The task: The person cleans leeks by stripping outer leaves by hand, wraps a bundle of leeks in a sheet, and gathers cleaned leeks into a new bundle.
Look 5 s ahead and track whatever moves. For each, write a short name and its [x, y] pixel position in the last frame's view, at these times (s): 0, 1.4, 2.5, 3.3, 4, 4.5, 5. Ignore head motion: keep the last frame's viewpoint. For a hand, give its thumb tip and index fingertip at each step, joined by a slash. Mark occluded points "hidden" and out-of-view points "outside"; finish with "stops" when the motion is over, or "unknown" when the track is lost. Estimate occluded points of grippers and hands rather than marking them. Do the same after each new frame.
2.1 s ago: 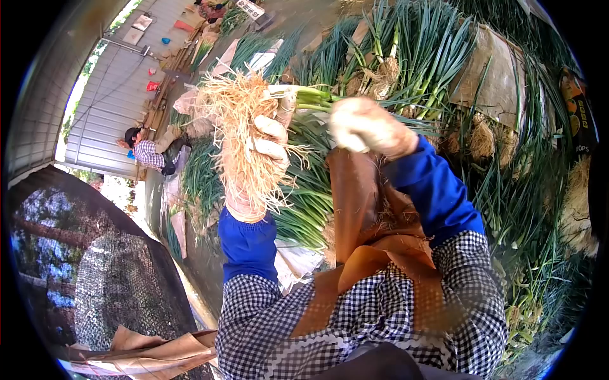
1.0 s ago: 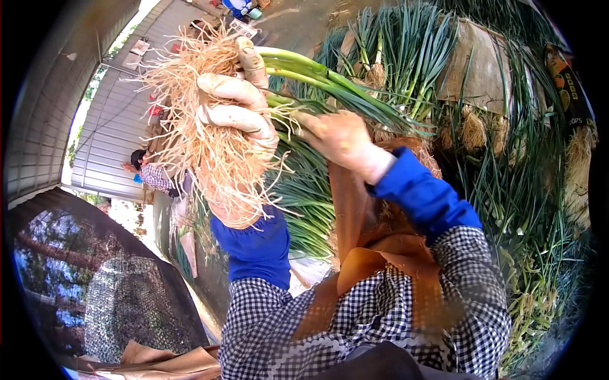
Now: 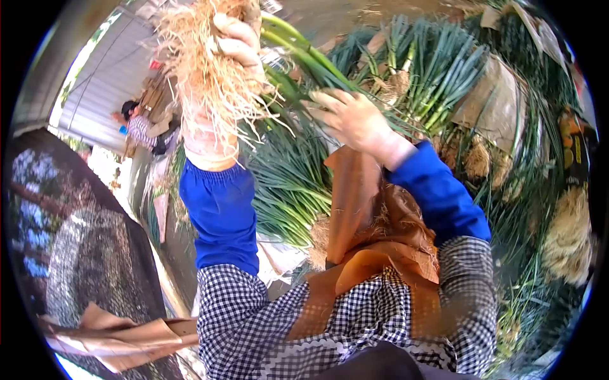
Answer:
bunch of leeks with roots: [266, 57] [281, 220] hidden hidden hidden hidden hidden
bunch of leeks with roots: hidden hidden hidden [445, 141] [445, 153] [433, 140] [447, 121]
left hand: [190, 29]/outside [291, 241]/[287, 242] [302, 159]/[299, 150] [437, 180]/[439, 179] [440, 187]/[447, 195] [412, 166]/[427, 172] [434, 159]/[446, 159]
right hand: [331, 120]/[311, 109] [479, 178]/[482, 181] [418, 127]/[422, 132] [442, 181]/[447, 195] [448, 139]/[438, 141] [482, 268]/[486, 267] [397, 131]/[399, 134]

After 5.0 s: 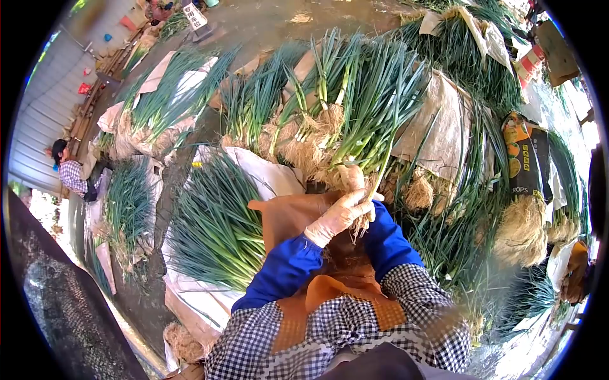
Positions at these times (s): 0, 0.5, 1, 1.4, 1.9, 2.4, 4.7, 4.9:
bunch of leeks with roots: [383, 166] [333, 160] [354, 179] [362, 182] [361, 177] [350, 176] [365, 184] [366, 188]
left hand: [372, 204]/[382, 200] [355, 198]/[349, 199] [369, 216]/[369, 211] [376, 221]/[374, 209] [371, 217]/[369, 210] [360, 201]/[367, 202] [378, 216]/[377, 215] [376, 219]/[383, 216]
right hand: [331, 169]/[333, 170] [379, 188]/[375, 194] [390, 220]/[386, 224] [371, 207]/[374, 202] [370, 206]/[367, 204] [426, 285]/[429, 285] [449, 264]/[451, 267] [407, 221]/[402, 222]

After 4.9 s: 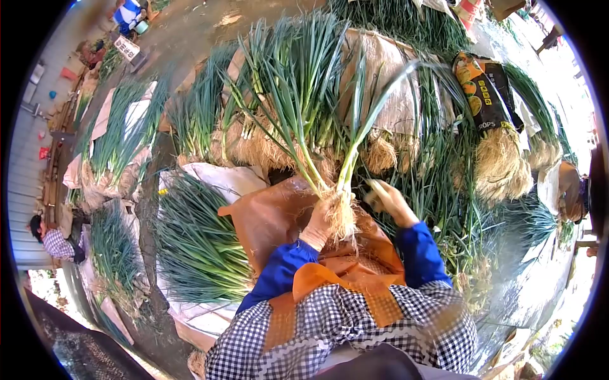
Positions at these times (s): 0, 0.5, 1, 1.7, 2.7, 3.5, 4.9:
left hand: [339, 193]/[346, 189] [327, 194]/[333, 189] [335, 198]/[338, 193] [330, 198]/[341, 191] [341, 195]/[342, 189] [346, 199]/[346, 187] [351, 194]/[351, 193]
right hand: [373, 186]/[368, 189] [390, 213]/[385, 217] [340, 170]/[337, 177] [340, 175]/[332, 172] [414, 205]/[416, 216] [408, 200]/[410, 207] [384, 208]/[385, 219]

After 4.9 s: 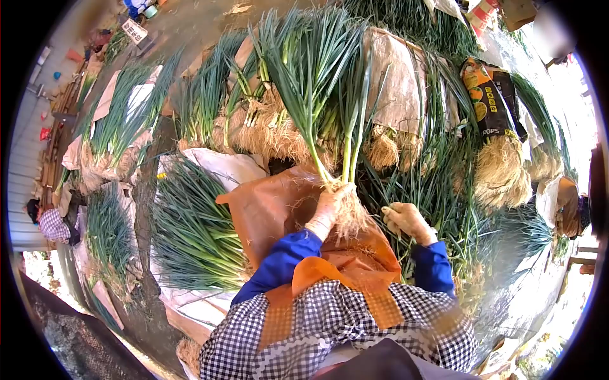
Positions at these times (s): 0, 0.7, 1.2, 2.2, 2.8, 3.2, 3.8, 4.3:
bunch of leeks with roots: [328, 152] [322, 154] [260, 112] [311, 157] [307, 159] [306, 159] [309, 162] [302, 159]
left hand: [352, 188]/[352, 187] [335, 188]/[340, 184] [280, 154]/[286, 138] [352, 187]/[349, 181] [349, 190]/[350, 183] [340, 186]/[343, 177] [345, 192]/[353, 184] [327, 192]/[333, 182]
right hand: [384, 205]/[384, 215] [343, 170]/[346, 170] [323, 118]/[330, 124] [369, 204]/[375, 209] [352, 153]/[347, 162] [406, 221]/[413, 219] [367, 175]/[363, 170] [347, 156]/[347, 157]

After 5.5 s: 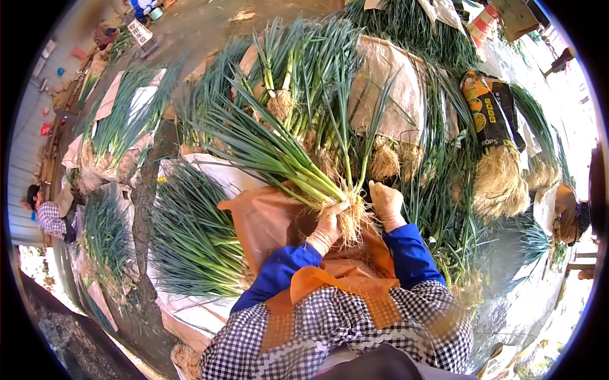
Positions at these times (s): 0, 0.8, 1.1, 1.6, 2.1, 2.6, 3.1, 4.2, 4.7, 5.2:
bunch of leeks with roots: [306, 173] [305, 176] [309, 175] [303, 174] [303, 173] [300, 174] [300, 175] [294, 174] [288, 181] [267, 170]
left hand: [346, 202]/[350, 196] [341, 201]/[345, 194] [348, 201]/[350, 193] [348, 199]/[351, 193] [332, 197]/[342, 191] [328, 191]/[338, 187] [332, 198]/[337, 193] [328, 202]/[334, 199] [322, 212]/[333, 209] [266, 188]/[290, 179]
right hand: [371, 184]/[379, 195] [382, 225]/[384, 222] [372, 168]/[371, 175] [349, 166]/[356, 173] [392, 207]/[397, 200] [375, 215]/[381, 226] [340, 189]/[349, 196] [404, 211]/[403, 214] [309, 158]/[303, 158] [465, 193]/[468, 184]

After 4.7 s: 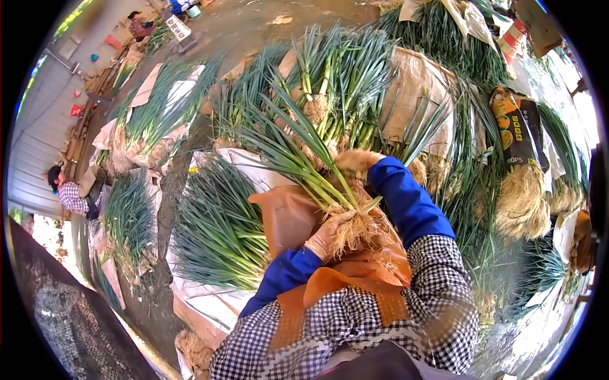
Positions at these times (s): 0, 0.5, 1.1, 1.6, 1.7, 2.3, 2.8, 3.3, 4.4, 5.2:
bunch of leeks with roots: [319, 180] [300, 165] [215, 144] [186, 146] [177, 147] [165, 146] [110, 224] [240, 262] [235, 253] [235, 253]
left hand: [349, 213]/[359, 212] [299, 182]/[322, 176] [177, 163]/[202, 126] [131, 164]/[156, 118] [123, 162]/[145, 118] [112, 158]/[143, 109] [98, 225]/[106, 196] [268, 279]/[269, 274] [251, 259]/[234, 252] unknown
right hand: [341, 161]/[335, 161] [487, 209]/[491, 201] [300, 123]/[292, 129] [299, 143]/[295, 139] [342, 147]/[338, 147] [375, 192]/[366, 207] [461, 206]/[459, 210] [460, 109]/[462, 102] [260, 231]/[259, 224] [261, 230]/[260, 224]

